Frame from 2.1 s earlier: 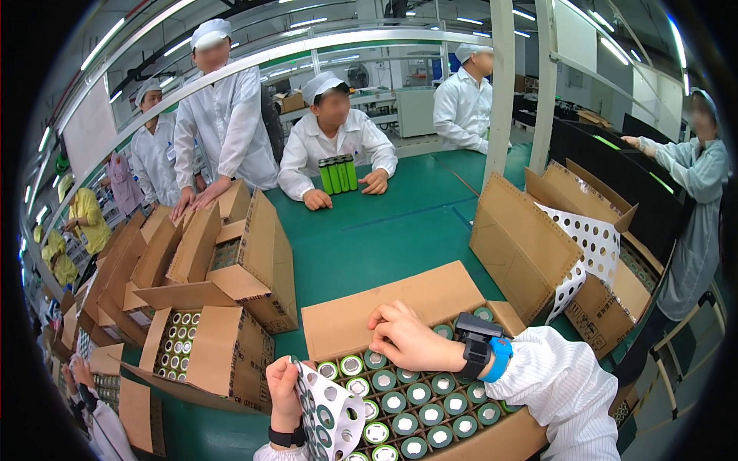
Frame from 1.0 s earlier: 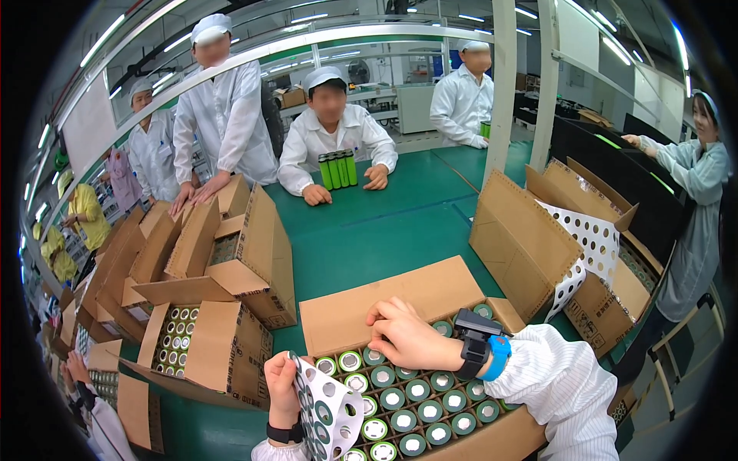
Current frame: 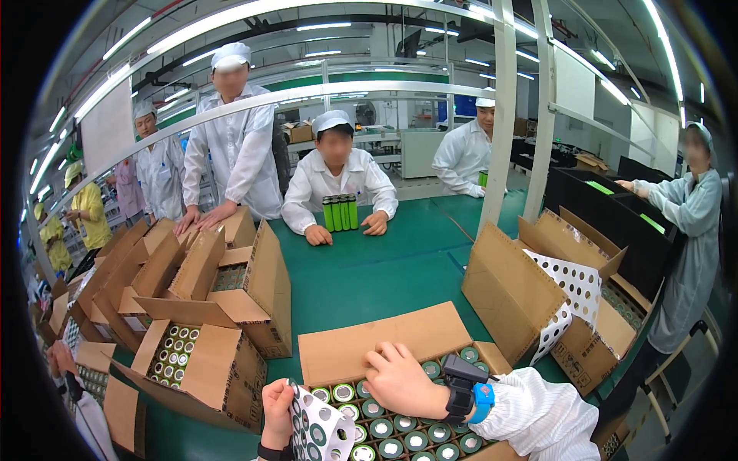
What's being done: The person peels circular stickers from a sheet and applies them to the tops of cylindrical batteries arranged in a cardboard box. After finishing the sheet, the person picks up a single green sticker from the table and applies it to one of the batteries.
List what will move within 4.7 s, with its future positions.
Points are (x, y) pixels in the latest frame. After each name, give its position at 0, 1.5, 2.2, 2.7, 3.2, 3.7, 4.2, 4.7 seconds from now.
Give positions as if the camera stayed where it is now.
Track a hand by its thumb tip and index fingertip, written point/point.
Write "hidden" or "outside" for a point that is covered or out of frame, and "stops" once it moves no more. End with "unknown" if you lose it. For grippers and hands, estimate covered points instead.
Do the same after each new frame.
white sheet of green ring stickers: (319, 426) (306, 406) (314, 419) (315, 424) (318, 433) stops
right hand: (372, 384)/(379, 379) (375, 382)/(378, 380) (362, 395)/(356, 387) (364, 397)/(359, 388) (375, 393)/(371, 388) (377, 390)/(372, 388) (382, 380)/(375, 385) (381, 389)/(376, 393)

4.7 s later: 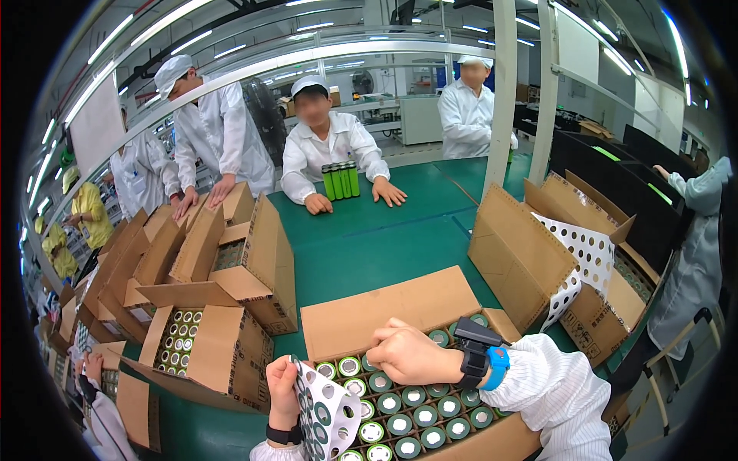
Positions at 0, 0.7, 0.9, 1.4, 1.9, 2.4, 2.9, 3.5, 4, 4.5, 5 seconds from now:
white sheet of green ring stickers: (326, 411) (329, 407) (330, 402) (332, 399) (326, 399) (342, 404) (351, 407) (358, 417) (356, 415) (316, 388) (298, 375)
green ring sticker: hidden hidden hidden hidden hidden (324, 360) (339, 358) (352, 365) (365, 367) (354, 333) (367, 353)
left hand: (291, 362)/(306, 369) (293, 361)/(308, 369) (295, 360)/(308, 372) (303, 361)/(312, 368) (299, 359)/(305, 370) (321, 362)/(319, 378) (328, 378)/(332, 382) (340, 382)/(340, 386) (337, 382)/(336, 384) (283, 360)/(293, 355) (273, 350)/(280, 337)
right hand: (387, 362)/(382, 367) (382, 360)/(372, 363) (384, 360)/(380, 366) (390, 358)/(384, 365) (383, 357)/(379, 361) (357, 392)/(345, 366) (357, 372)/(347, 354) (366, 366)/(360, 353) (365, 357)/(368, 355) (362, 346)/(366, 332) (375, 344)/(383, 344)

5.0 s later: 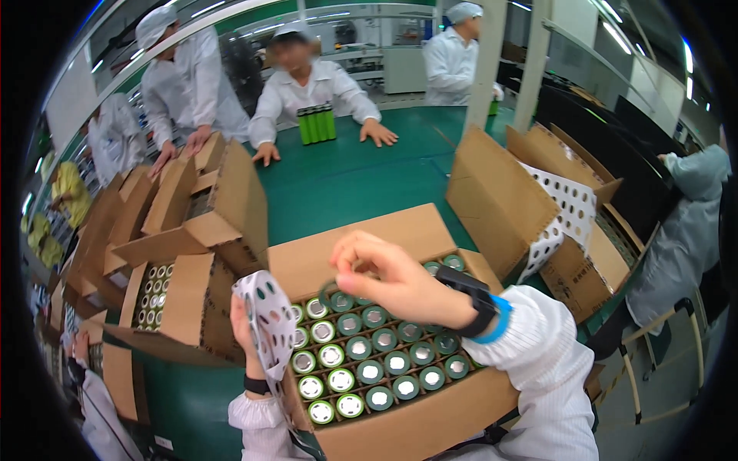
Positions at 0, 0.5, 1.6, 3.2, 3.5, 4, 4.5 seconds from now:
white sheet of green ring stickers: (268, 323) (279, 330) (287, 335) hidden (287, 335) stops
green ring sticker: (331, 293) (347, 407) stops
right hand: (340, 283)/(349, 282) (343, 399)/(351, 392) (349, 398)/(357, 392) (352, 395)/(359, 391) (353, 397)/(344, 388) (362, 400)/(350, 385) (361, 401)/(349, 389)

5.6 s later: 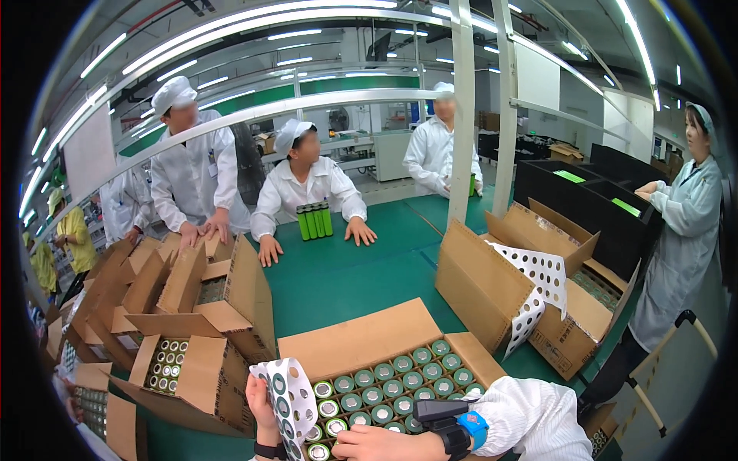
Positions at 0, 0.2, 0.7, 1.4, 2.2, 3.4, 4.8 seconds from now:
white sheet of green ring stickers: (289, 403) (289, 401) (287, 397) (291, 403) (290, 402) (291, 405) (306, 437)
left hand: (259, 376)/(269, 371) (258, 377)/(266, 371) (254, 375)/(264, 370) (260, 377)/(268, 371) (259, 378)/(269, 372) (258, 377)/(268, 370) (282, 400)/(286, 407)
right hand: outside outside outside outside outside outside (334, 418)/(330, 396)

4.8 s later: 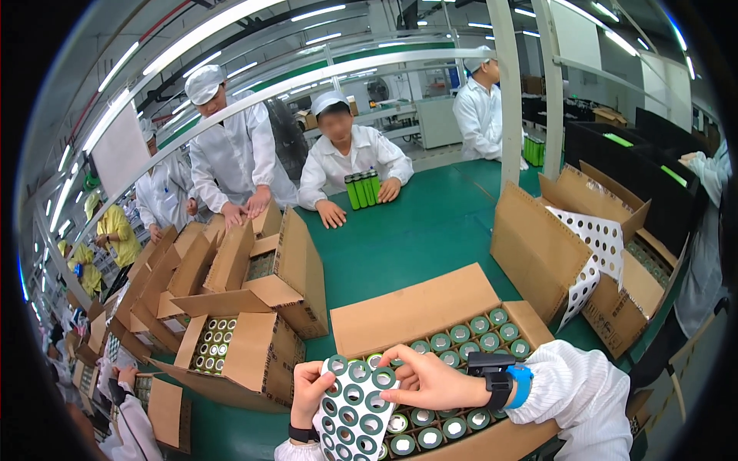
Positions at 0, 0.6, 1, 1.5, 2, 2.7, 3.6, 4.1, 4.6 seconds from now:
white sheet of green ring stickers: (354, 413) (354, 416) (338, 413) (345, 408) (348, 407) (348, 406) (348, 406) (345, 408) (348, 401)
left hand: (332, 374)/(336, 381) (332, 376)/(334, 384) (306, 370)/(330, 379) (310, 368)/(331, 373) (311, 367)/(331, 372) (310, 368)/(333, 371) (312, 362)/(324, 378) stops
right hand: (386, 393)/(383, 370) (391, 383)/(396, 376) (400, 371)/(405, 370) (399, 412)/(407, 412) (399, 418)/(408, 415) (402, 414)/(408, 411) (403, 420)/(399, 410) (401, 424)/(395, 414) (403, 444)/(390, 437)

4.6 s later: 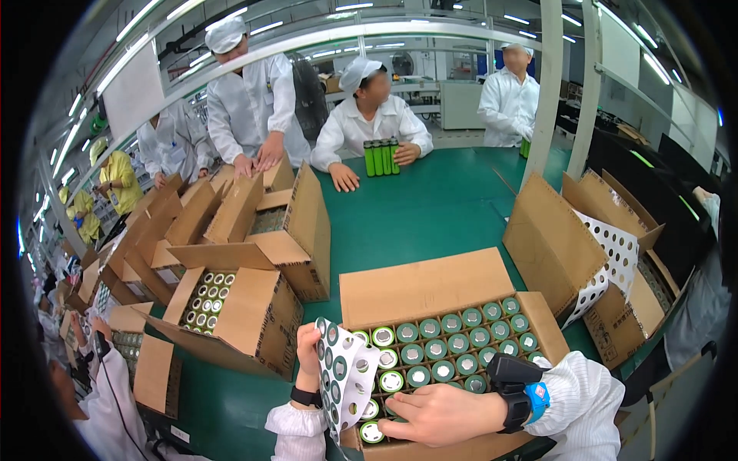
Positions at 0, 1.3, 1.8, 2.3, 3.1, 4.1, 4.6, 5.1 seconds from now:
green ring sticker: hidden (355, 341) (374, 325) (382, 335) (389, 382) stops
right hand: (402, 427)/(390, 419) (361, 333)/(362, 327) (382, 319)/(382, 320) (392, 335)/(390, 332) (389, 372)/(397, 371) (390, 376)/(401, 373) (393, 375)/(406, 376) (390, 379)/(395, 367)

